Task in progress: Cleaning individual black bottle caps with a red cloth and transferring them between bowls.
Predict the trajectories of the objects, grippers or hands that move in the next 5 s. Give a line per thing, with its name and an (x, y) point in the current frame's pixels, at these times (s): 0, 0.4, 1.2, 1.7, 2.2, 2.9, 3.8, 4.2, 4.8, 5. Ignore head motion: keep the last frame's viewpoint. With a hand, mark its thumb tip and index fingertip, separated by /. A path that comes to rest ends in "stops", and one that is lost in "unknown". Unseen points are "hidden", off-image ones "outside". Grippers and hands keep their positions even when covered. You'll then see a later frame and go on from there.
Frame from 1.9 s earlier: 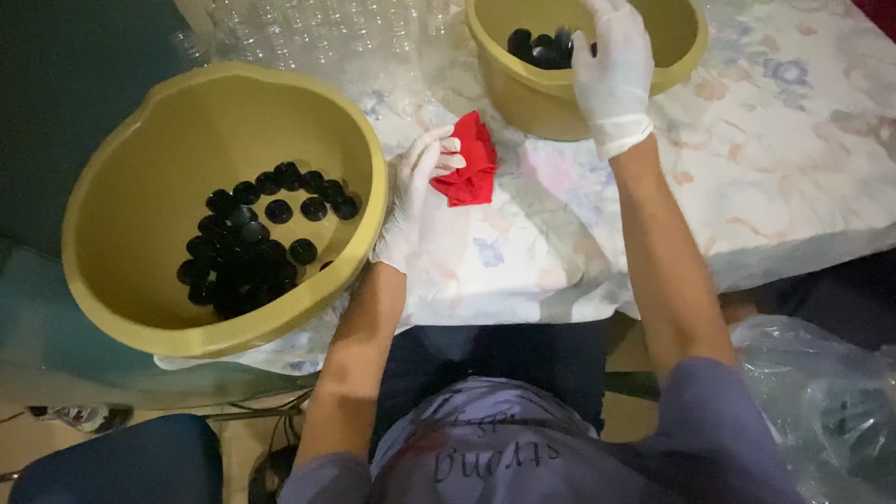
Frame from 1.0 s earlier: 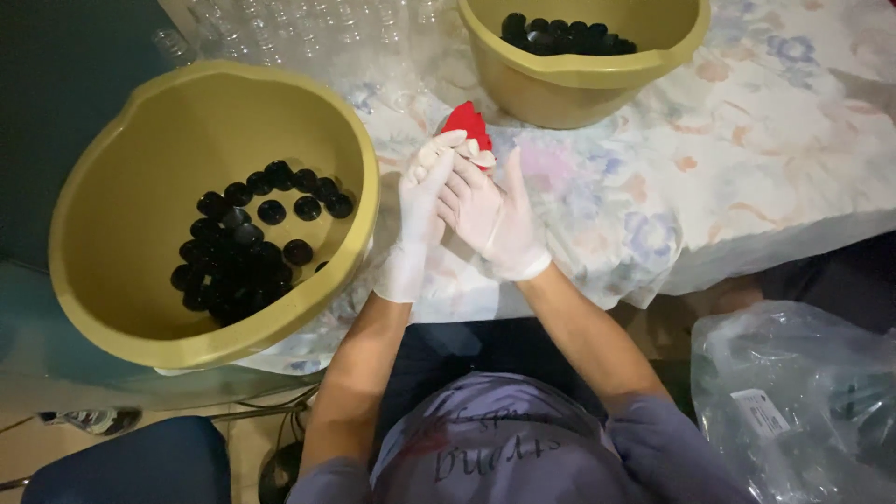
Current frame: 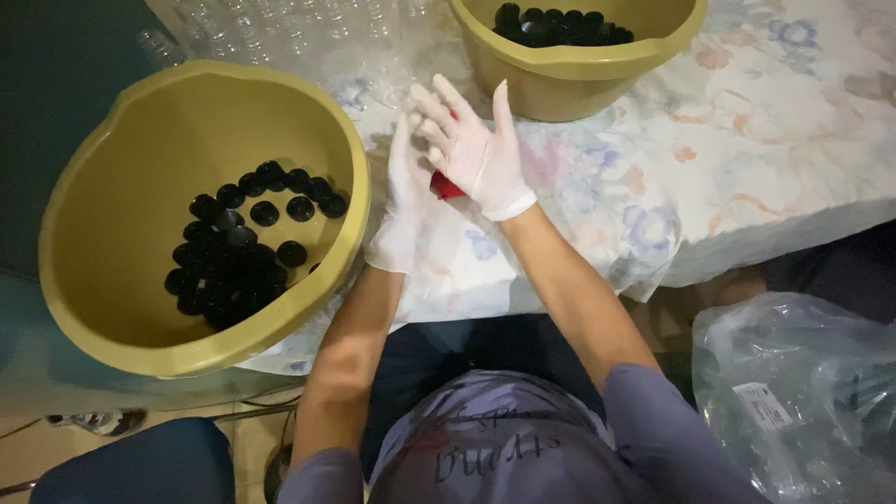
left hand: (402, 117)/(420, 106) (431, 136)/(430, 135) (437, 138)/(436, 139) (419, 130)/(423, 128) (427, 138)/(426, 144) (419, 129)/(424, 114) (439, 132)/(448, 134) (431, 137)/(449, 136) (421, 123)/(440, 118) (428, 118)/(437, 112)
right hand: (505, 86)/(435, 80) (499, 99)/(435, 98) (499, 101)/(442, 94) (491, 105)/(435, 101) (494, 106)/(435, 99) (481, 107)/(431, 107) (485, 110)/(438, 99) (495, 106)/(439, 97) (479, 115)/(417, 122) (476, 115)/(416, 125)

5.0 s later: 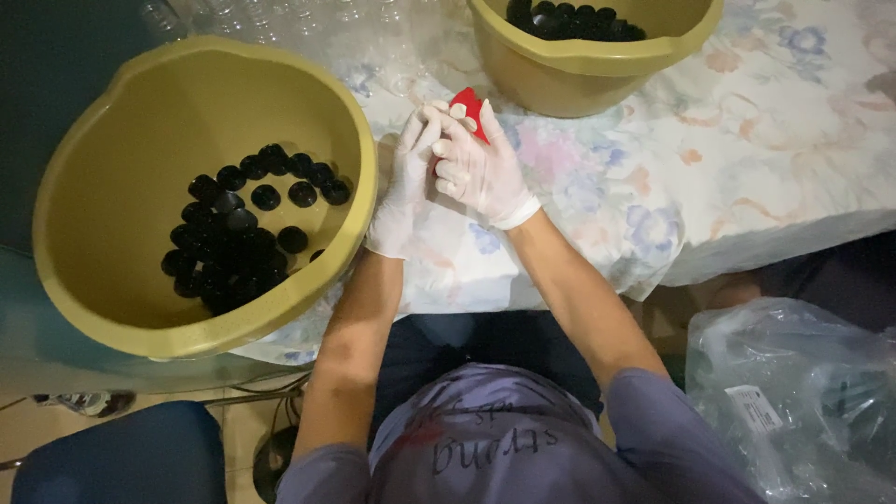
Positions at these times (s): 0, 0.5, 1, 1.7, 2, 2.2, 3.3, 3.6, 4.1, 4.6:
left hand: (440, 105)/(449, 99) (450, 123)/(455, 121) (430, 117)/(442, 100) (441, 119)/(460, 115) (457, 128)/(477, 144) (465, 133)/(481, 143) (463, 137)/(465, 140) (464, 143)/(463, 157) (458, 129)/(459, 127) (451, 136)/(454, 145)
right hand: (488, 104)/(425, 111) (481, 105)/(441, 130) (470, 92)/(491, 60) (451, 117)/(486, 75) (459, 122)/(481, 73) (455, 122)/(485, 72) (471, 105)/(495, 74) (472, 104)/(500, 74) (468, 106)/(497, 72) (458, 113)/(491, 71)

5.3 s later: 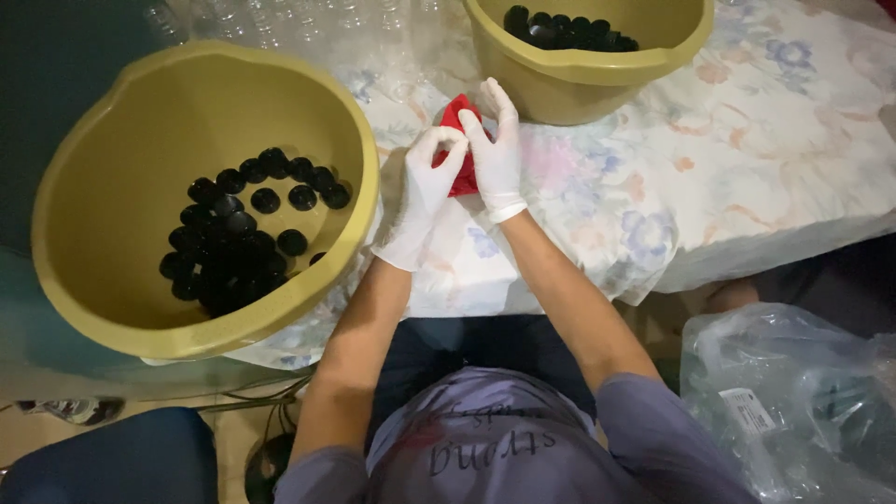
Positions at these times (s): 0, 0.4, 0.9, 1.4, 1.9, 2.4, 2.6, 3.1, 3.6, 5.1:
left hand: (460, 142)/(463, 145) (467, 148)/(471, 145) (459, 147)/(457, 162) (472, 149)/(477, 147) (463, 145)/(455, 167) (463, 152)/(454, 169) (476, 156)/(471, 162) (466, 146)/(462, 143) (468, 145)/(462, 152) (451, 130)/(446, 124)
right hand: (467, 114)/(491, 81) (456, 123)/(480, 80) (454, 126)/(469, 84) (462, 130)/(467, 87) (450, 137)/(451, 107) (454, 137)/(449, 108) (456, 139)/(447, 102) (438, 146)/(439, 112) (452, 138)/(442, 105) (419, 164)/(411, 116)

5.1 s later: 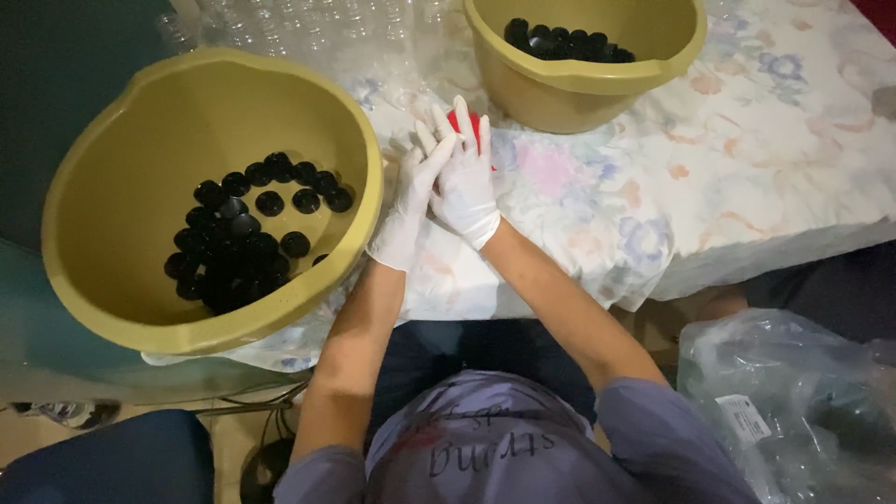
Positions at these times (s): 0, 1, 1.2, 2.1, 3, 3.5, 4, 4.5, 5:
red cloth: (469, 132) (469, 132) (469, 132) (469, 132) (454, 155) (455, 144) (471, 161) (461, 167) (460, 166)
left hand: (455, 138)/(449, 132) (424, 129)/(438, 124) (441, 133)/(449, 129) (417, 124)/(424, 111) (393, 122)/(388, 104) (519, 199)/(519, 193) (306, 140)/(307, 136) (299, 240)/(293, 214) (278, 255)/(283, 236)
right hand: (422, 170)/(415, 124) (415, 198)/(421, 131) (411, 201)/(417, 132) (504, 109)/(465, 88) (466, 135)/(474, 103) (455, 141)/(455, 135) (471, 150)/(456, 138) (455, 157)/(449, 143) (458, 158)/(451, 144)

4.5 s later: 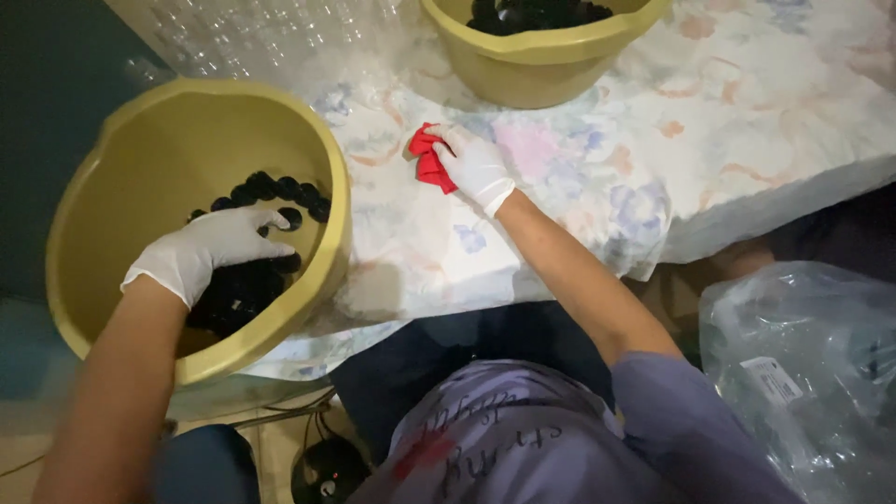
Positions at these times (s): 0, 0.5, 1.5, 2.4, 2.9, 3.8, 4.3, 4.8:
black bottle cap: hidden hidden hidden (239, 239) (266, 247) (394, 284) (424, 121) (422, 134)
left hand: (289, 251)/(283, 227) (275, 268)/(279, 248) (229, 256)/(241, 228) (238, 254)/(236, 229) (248, 229)/(233, 206) (411, 304)/(418, 255) (437, 130)/(420, 106) (430, 142)/(414, 122)
right hand: (433, 146)/(426, 132) (436, 146)/(428, 133) (439, 143)/(423, 135) (439, 145)/(427, 133) (435, 147)/(427, 133) (438, 145)/(425, 135) (435, 137)/(434, 126) (437, 127)/(428, 115)

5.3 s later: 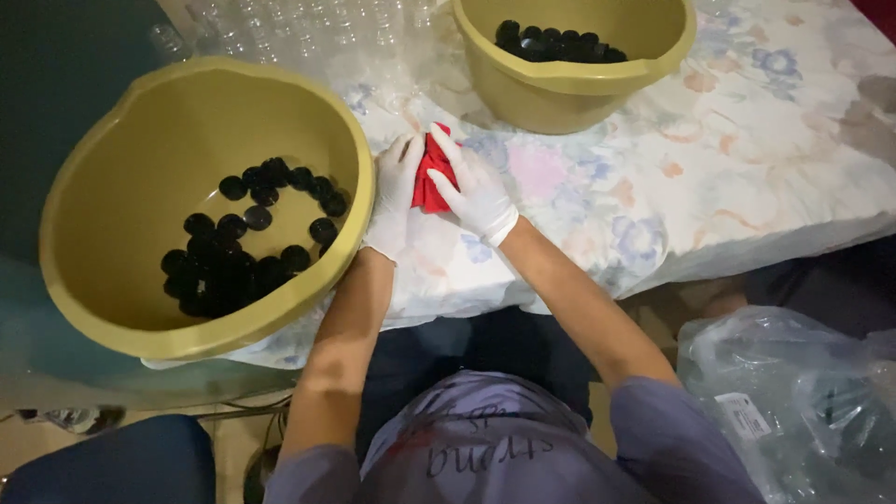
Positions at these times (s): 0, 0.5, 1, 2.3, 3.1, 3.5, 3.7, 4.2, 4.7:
red cloth: (434, 174) (440, 172) (442, 166) (440, 171) (459, 170) (452, 159) (452, 159) (456, 173) (462, 167)
left hand: (418, 138)/(425, 140) (429, 142)/(439, 150) (439, 145)/(438, 137) (431, 139)/(434, 135) (452, 164)/(446, 123) (432, 137)/(435, 136) (437, 140)/(438, 139) (450, 166)/(433, 124) (451, 164)/(438, 123)
right hand: (431, 172)/(432, 130) (430, 162)/(438, 122) (440, 151)/(442, 114) (434, 158)/(439, 121) (444, 148)/(457, 110) (430, 161)/(437, 124) (434, 159)/(440, 124) (453, 143)/(450, 114) (448, 143)/(461, 106)

